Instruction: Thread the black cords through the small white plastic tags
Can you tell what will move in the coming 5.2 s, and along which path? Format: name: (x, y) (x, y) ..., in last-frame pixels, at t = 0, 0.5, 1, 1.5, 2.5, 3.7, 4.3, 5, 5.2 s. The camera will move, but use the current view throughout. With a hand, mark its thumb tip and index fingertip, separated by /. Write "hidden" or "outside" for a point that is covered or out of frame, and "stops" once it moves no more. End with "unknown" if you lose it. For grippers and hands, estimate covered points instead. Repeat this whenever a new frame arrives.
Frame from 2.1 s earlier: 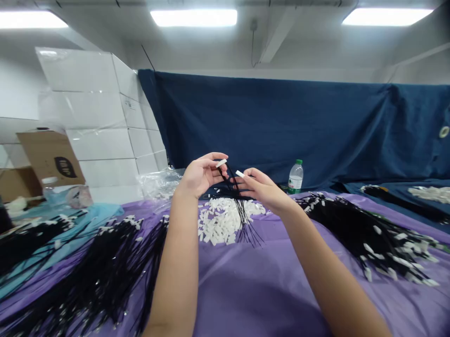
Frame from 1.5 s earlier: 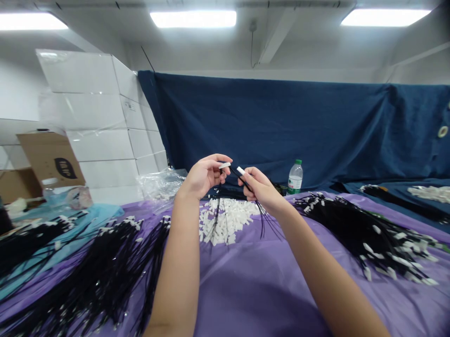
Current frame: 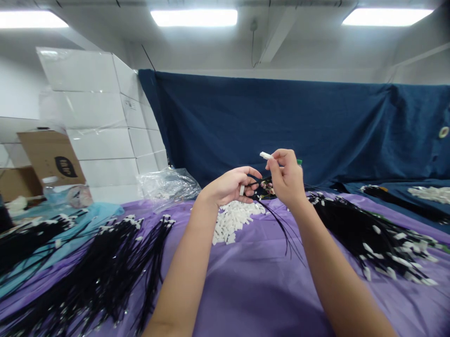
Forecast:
bundle of black cords with a white end piece: (267, 206) (268, 202) (270, 204) (262, 206) (259, 206) (250, 211) stops
small white plastic tag: (266, 155) (254, 164) (249, 165) (247, 166) (246, 166) (240, 159) (236, 160) (244, 162) (245, 162)
left hand: (251, 188)/(261, 177) (247, 180)/(256, 171) (248, 160)/(249, 170) (246, 159)/(249, 174) (247, 169)/(242, 175) (242, 160)/(236, 169) (239, 160)/(231, 169) (245, 162)/(236, 173) (246, 163)/(239, 174)
right hand: (271, 161)/(272, 160) (260, 167)/(260, 166) (255, 169)/(254, 173) (256, 167)/(253, 166) (249, 183)/(249, 186) (245, 176)/(248, 178) (326, 137)/(310, 146) (259, 169)/(257, 172) (261, 170)/(259, 175)

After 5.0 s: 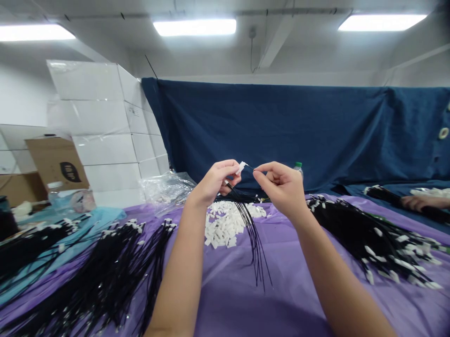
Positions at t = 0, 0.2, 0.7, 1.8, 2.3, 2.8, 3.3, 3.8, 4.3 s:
left hand: (243, 167)/(235, 177) (244, 167)/(237, 179) (244, 168)/(236, 179) (249, 179)/(236, 184) (250, 172)/(236, 182) (240, 163)/(233, 174) stops
right hand: (256, 173)/(255, 176) (258, 174)/(257, 179) (260, 175)/(258, 180) (259, 175)/(255, 179) (260, 173)/(256, 170) (243, 194)/(242, 196) (246, 189)/(244, 194) (266, 173)/(262, 168) (338, 140)/(313, 147)

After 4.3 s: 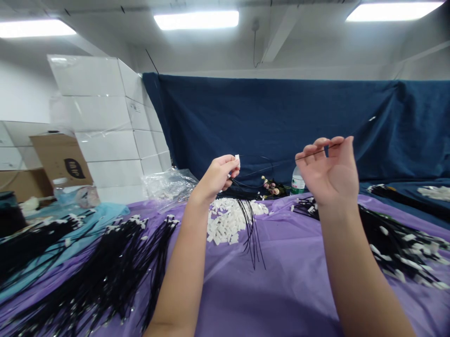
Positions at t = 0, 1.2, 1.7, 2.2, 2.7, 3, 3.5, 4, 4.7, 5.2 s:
small white plastic tag: (237, 160) (249, 164) (256, 165) (254, 166) (256, 166) (255, 163) (232, 154) (240, 159) (245, 161) (245, 162)
left hand: (244, 160)/(234, 171) (255, 164)/(247, 176) (259, 167)/(255, 178) (256, 168)/(254, 178) (260, 168)/(255, 177) (260, 163)/(256, 172) (237, 150)/(236, 158) (244, 154)/(243, 163) (249, 155)/(248, 166) (249, 156)/(246, 167)
right hand: (348, 134)/(321, 142) (268, 166)/(266, 175) (272, 163)/(268, 173) (267, 166)/(267, 179) (267, 165)/(267, 176) (269, 164)/(266, 164) (247, 187)/(250, 197) (244, 186)/(241, 186) (243, 187)/(239, 190) (245, 188)/(242, 192)

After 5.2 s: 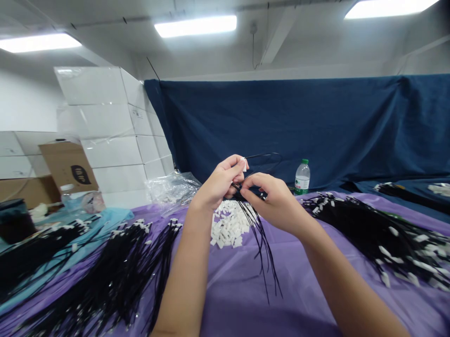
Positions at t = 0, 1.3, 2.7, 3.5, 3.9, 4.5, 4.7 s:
bundle of black cords with a white end piece: (252, 215) (246, 216) stops
small white plastic tag: (245, 166) (239, 168) (244, 175) stops
left hand: (248, 159)/(247, 170) (244, 163)/(241, 174) (249, 170)/(247, 180) (248, 169)/(245, 181) stops
right hand: (246, 191)/(243, 196) (340, 136)/(328, 138) (267, 172)/(261, 178) stops

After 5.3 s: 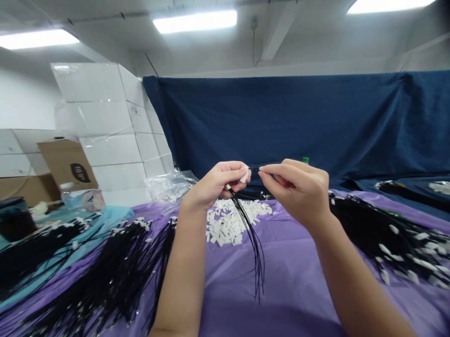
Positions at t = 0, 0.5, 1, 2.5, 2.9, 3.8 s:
small white plastic tag: (245, 175) (245, 175) (245, 175) (242, 176) (235, 168) (239, 168)
left hand: (253, 171)/(246, 183) (253, 171)/(247, 183) (253, 171)/(246, 183) (249, 174)/(244, 183) (240, 162)/(237, 172) (243, 164)/(239, 173)
right hand: (267, 171)/(263, 174) (267, 170)/(261, 177) (266, 171)/(260, 178) (272, 170)/(266, 163) (259, 181)/(255, 184) (246, 189)/(247, 195)

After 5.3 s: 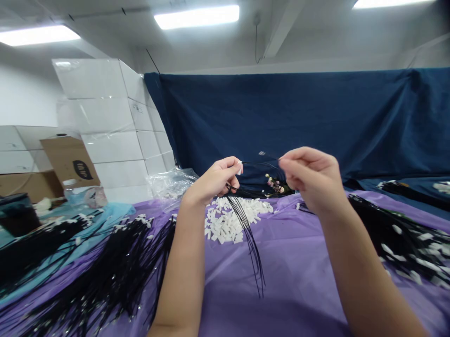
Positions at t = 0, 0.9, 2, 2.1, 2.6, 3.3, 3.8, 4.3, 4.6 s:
bundle of black cords with a white end piece: (241, 213) (241, 215) (243, 216) (243, 216) (243, 216) (248, 213) (252, 208) (251, 207) (246, 206)
small white plastic tag: (240, 168) (245, 167) (248, 169) (248, 169) (248, 169) (244, 166) (230, 156) stops
left hand: (245, 164)/(242, 174) (247, 161)/(245, 174) (253, 163)/(249, 176) (253, 164)/(250, 175) (255, 164)/(251, 176) (249, 160)/(245, 171) (233, 153)/(231, 161) stops
right hand: (282, 162)/(283, 162) (268, 169)/(266, 173) (264, 167)/(263, 172) (263, 167)/(263, 171) (263, 168)/(262, 172) (270, 165)/(268, 161) (247, 192)/(246, 200) (251, 177)/(252, 182) (278, 159)/(270, 155)

